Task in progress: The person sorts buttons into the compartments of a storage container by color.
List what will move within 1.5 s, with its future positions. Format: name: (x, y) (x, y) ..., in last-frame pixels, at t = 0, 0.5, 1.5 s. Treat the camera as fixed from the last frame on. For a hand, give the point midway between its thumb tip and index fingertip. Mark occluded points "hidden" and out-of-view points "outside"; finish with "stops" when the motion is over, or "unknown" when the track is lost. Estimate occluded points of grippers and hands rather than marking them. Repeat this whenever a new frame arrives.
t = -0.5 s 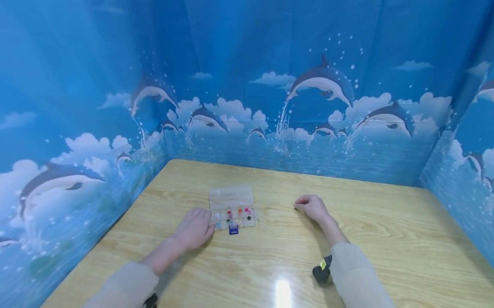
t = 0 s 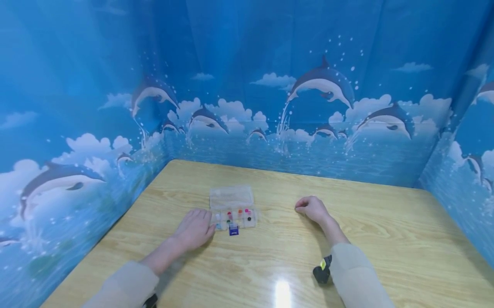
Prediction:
right hand: (295, 208) (297, 211) (282, 203)

